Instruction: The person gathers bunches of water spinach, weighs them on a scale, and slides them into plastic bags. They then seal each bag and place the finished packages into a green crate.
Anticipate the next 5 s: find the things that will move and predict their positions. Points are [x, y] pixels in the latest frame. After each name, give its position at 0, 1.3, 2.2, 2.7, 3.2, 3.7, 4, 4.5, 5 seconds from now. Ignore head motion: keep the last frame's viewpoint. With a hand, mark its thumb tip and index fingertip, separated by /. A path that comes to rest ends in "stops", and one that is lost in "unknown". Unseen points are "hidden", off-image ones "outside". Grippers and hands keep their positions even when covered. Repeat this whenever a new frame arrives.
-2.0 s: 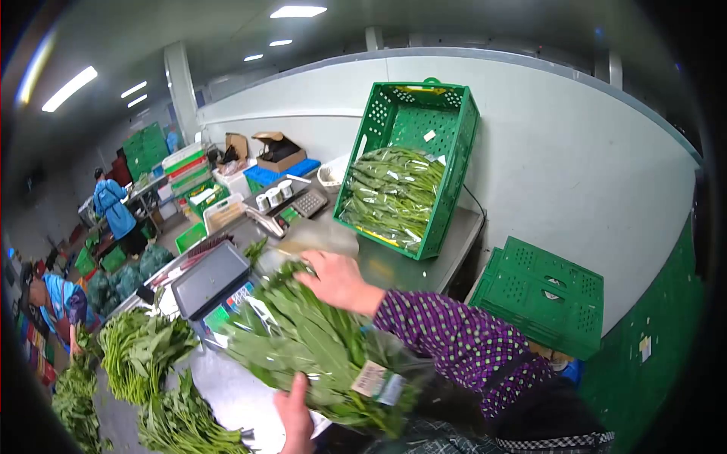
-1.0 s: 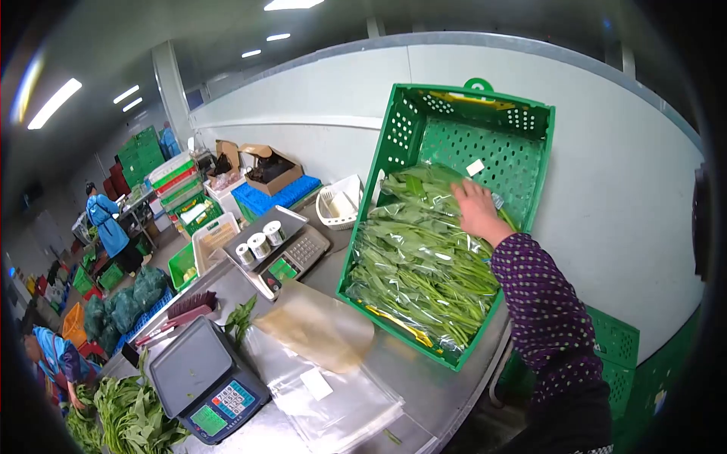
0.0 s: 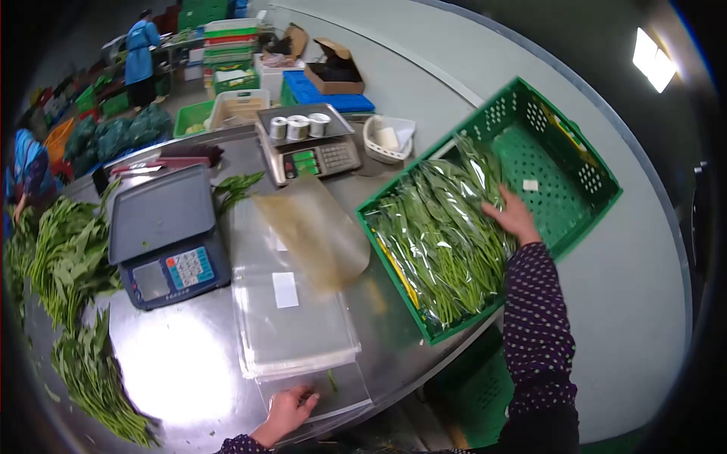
sealed bag of water spinach: [486, 187] [446, 233] stops
thick bunch of water spinach: [89, 380] [82, 390] [78, 391] [77, 394] [47, 356] [107, 379] [105, 382] [116, 403] [120, 408]
small bunch of water spinach: hidden hidden hidden hidden hidden hidden [85, 426] [101, 434] [102, 436]
left hand: [318, 398]/[313, 392] [103, 412]/[101, 409] [98, 419]/[97, 410] [85, 411]/[90, 408] [82, 419]/[85, 416] [121, 418]/[134, 422] [115, 417]/[127, 412] outside/[142, 442] outside/[145, 446]
right hand: [484, 207]/[503, 186] [109, 411]/[106, 390] [115, 418]/[107, 404] [89, 427]/[105, 416] [70, 402]/[66, 387] [125, 428]/[122, 405] [127, 437]/[119, 410] outside/[145, 444] outside/[149, 446]

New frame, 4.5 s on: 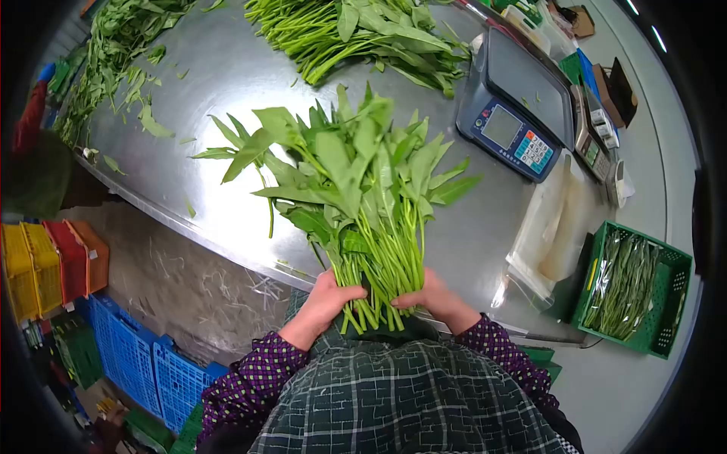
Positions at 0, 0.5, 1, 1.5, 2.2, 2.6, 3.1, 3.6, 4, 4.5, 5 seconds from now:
thick bunch of water spinach: [369, 204] [371, 213] [452, 171] [552, 48] [528, 66] stops
small bunch of water spinach: [329, 244] [331, 250] [331, 210] [331, 132] [284, 164] [281, 165] [258, 171] [221, 151] [293, 154] [254, 131] [275, 132]
few water spinach stems: hidden hidden hidden hidden hidden hidden hidden [368, 171] [376, 193] [511, 127] [549, 79]
left hand: [364, 292]/[364, 269] [370, 306]/[373, 278] [323, 286]/[322, 257] [303, 252]/[303, 218] [293, 240]/[280, 225] [276, 238]/[266, 225] [279, 225]/[291, 220] [235, 207]/[237, 197] [302, 223]/[296, 207] [251, 211]/[245, 197] [274, 218]/[247, 209]
right hand: [396, 304]/[385, 278] [389, 318]/[384, 282] [492, 274]/[482, 229] [544, 102]/[561, 99] [311, 236]/[300, 245] [315, 241]/[315, 238] [311, 231]/[310, 235] [369, 203]/[364, 213] [332, 230]/[322, 237] [545, 102]/[540, 99] [553, 105]/[558, 97]

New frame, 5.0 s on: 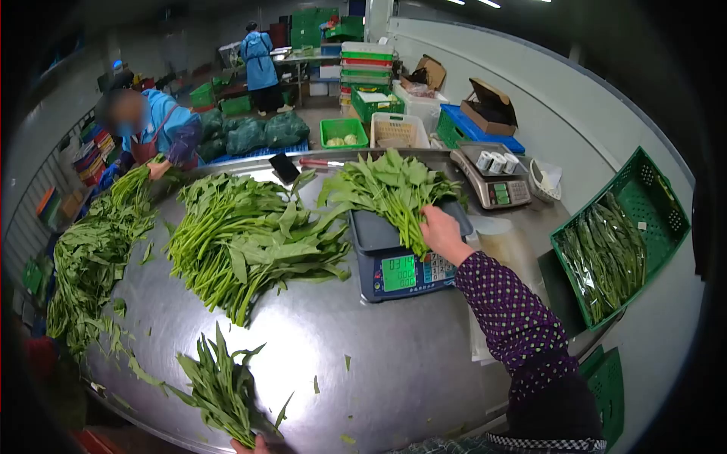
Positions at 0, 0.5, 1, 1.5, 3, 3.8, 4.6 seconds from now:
small bunch of water spinach: [224, 392] [225, 391] [330, 393] [393, 275] hidden [335, 342] hidden
large pile of water spinach: [252, 238] [252, 238] [252, 238] [252, 238] [243, 354] [255, 352] [255, 352]
translucent yellowish plastic sheet: [509, 252] [509, 252] [509, 252] [509, 252] [509, 252] [531, 276] [507, 309]
left hand: [258, 433]/[239, 431] [266, 424]/[250, 425] outside/[328, 450] [254, 400]/[241, 393] [156, 360]/[155, 356] [368, 399]/[347, 389] [405, 204]/[401, 223]
right hand: [422, 224]/[423, 212] [357, 429]/[358, 422] outside [316, 328]/[318, 324] [302, 386]/[302, 382] [497, 326]/[524, 296] [420, 206]/[428, 223]

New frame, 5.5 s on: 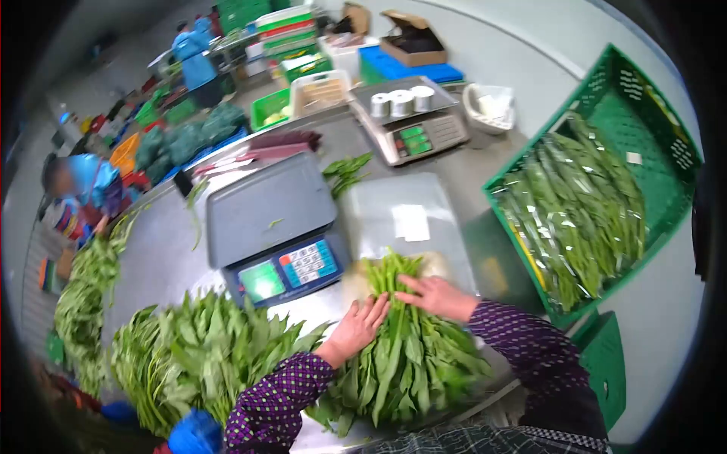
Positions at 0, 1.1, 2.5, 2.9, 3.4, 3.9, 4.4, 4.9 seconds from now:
thick bunch of water spinach: [400, 340] [512, 381] [459, 437] [456, 433] [439, 420] [406, 423] [395, 407] [416, 356]
translucent yellowish plastic sheet: [403, 278] [498, 353] [447, 408] [443, 408] [431, 400] [413, 392] [415, 376] [413, 333]
clear plastic bag with label: hidden [409, 299] [425, 351] [452, 342] [457, 349] [432, 380] [402, 409] [416, 404]
left hand: [373, 324]/[388, 301] [420, 383]/[419, 355] [457, 398]/[459, 392] [421, 384]/[424, 375] [428, 371]/[420, 366] [382, 402]/[394, 394] [364, 450]/[384, 444] outside/[223, 378]
right hand: [425, 297]/[401, 290] [496, 363]/[518, 318] [441, 442]/[475, 396] [443, 426]/[472, 385] [436, 410]/[454, 380] [457, 400]/[469, 383] outside [556, 368]/[557, 359]

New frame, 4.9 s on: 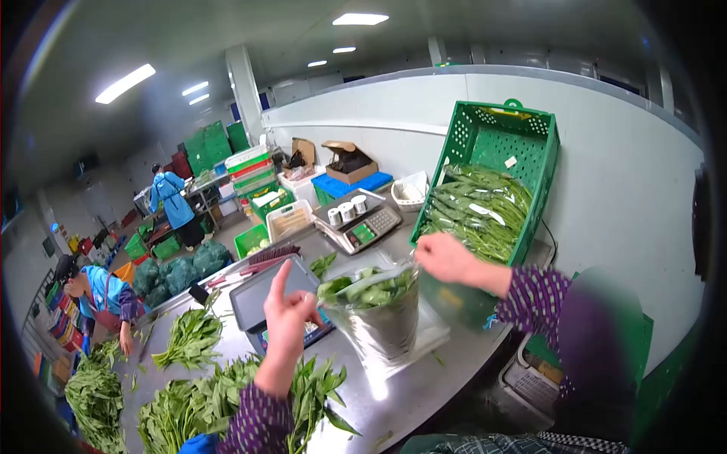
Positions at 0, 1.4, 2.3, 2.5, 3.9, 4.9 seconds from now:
thick bunch of water spinach: [375, 306] [419, 295] [401, 376] [404, 389] [399, 398] [418, 345]
translucent yellowish plastic sheet: [381, 318] [463, 89] [422, 271] stops
clear plastic bag with label: [377, 316] [416, 306] [403, 381] [407, 394] [402, 403] [416, 346]
left hand: [314, 304]/[289, 264] [378, 292]/[368, 294] outside/[423, 450] outside outside [447, 353]/[450, 348]
right hand: [418, 253]/[425, 256] [511, 65]/[520, 31] [472, 423]/[468, 420] outside [468, 424]/[469, 424] [426, 380]/[433, 354]

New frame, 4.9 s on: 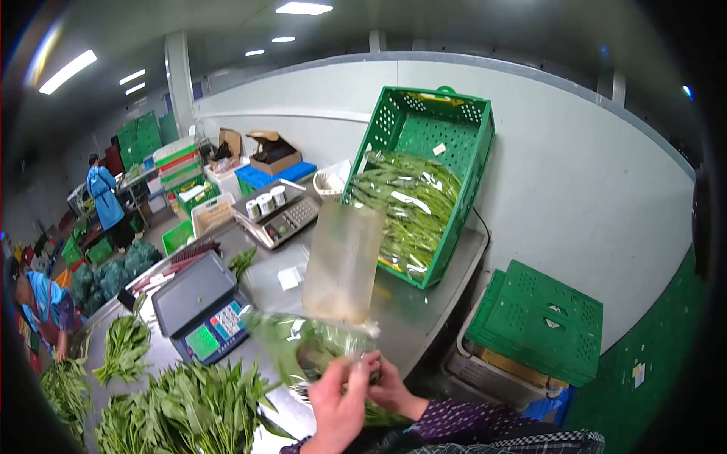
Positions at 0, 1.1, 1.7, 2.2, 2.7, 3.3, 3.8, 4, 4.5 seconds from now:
thick bunch of water spinach: [324, 358] [387, 182] [396, 183] stops
translucent yellowish plastic sheet: [343, 261] [343, 261] [343, 319] [290, 346] stops
clear plastic bag with label: [324, 358] [387, 182] [396, 183] stops
leafy bunch of water spinach: hidden [213, 404] [215, 413] [211, 412] [213, 406] [231, 421] [230, 426] stops
left hand: [361, 364]/[366, 358] [323, 394]/[316, 394] [221, 449]/[195, 451] [211, 443]/[217, 451] [210, 441]/[229, 431] outside outside outside outside
right hand: [351, 386]/[355, 358] [406, 208]/[410, 191] [353, 282]/[345, 268] outside/[223, 445] [234, 444]/[231, 433] outside/[254, 445] outside/[253, 450] outside/[252, 449] [271, 452]/[260, 444]

